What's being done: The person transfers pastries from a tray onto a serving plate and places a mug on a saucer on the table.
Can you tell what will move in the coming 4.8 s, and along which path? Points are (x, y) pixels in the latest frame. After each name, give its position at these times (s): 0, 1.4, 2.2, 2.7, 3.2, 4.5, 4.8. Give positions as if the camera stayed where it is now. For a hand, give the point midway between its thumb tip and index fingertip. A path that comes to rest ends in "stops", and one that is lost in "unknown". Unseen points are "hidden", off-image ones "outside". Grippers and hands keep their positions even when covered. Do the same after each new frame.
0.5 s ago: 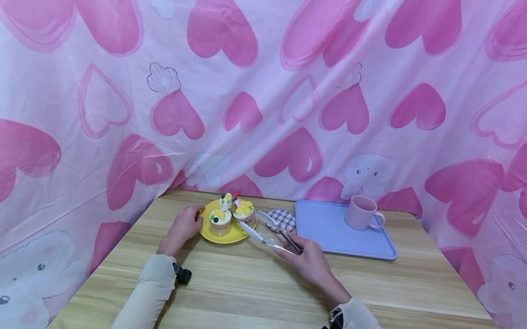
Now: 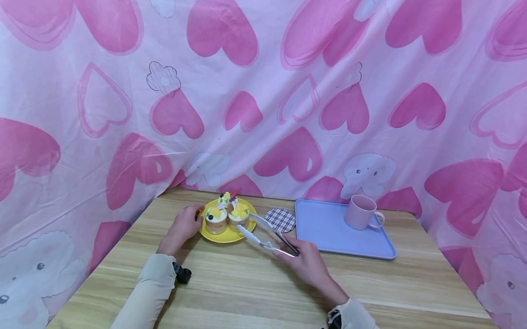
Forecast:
metal tongs with white tips: (270, 239) (311, 248) (349, 257) (367, 256) (370, 268) stops
left hand: (201, 213) (202, 213) (202, 214) (202, 213) (202, 214) (252, 206) (270, 218)
right hand: (279, 244) (320, 256) (357, 264) (377, 265) (378, 280) (384, 241) (382, 220)

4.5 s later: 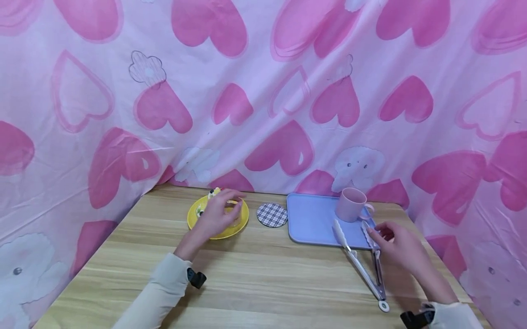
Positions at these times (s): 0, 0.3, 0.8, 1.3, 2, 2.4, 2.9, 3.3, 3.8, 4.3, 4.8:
pink mug: (351, 205) (351, 205) (351, 205) (350, 204) (351, 205) (350, 204) (352, 199) (345, 197) (325, 196) (310, 198) (298, 200)
left hand: (244, 202) (262, 214) (265, 220) (268, 225) (267, 233) (266, 235) (266, 236) (266, 236) (266, 237) (267, 233) (266, 237)
right hand: (374, 233) (372, 212) (361, 195) (366, 204) (368, 203) (369, 200) (371, 195) (361, 192) (340, 190) (324, 192) (312, 192)

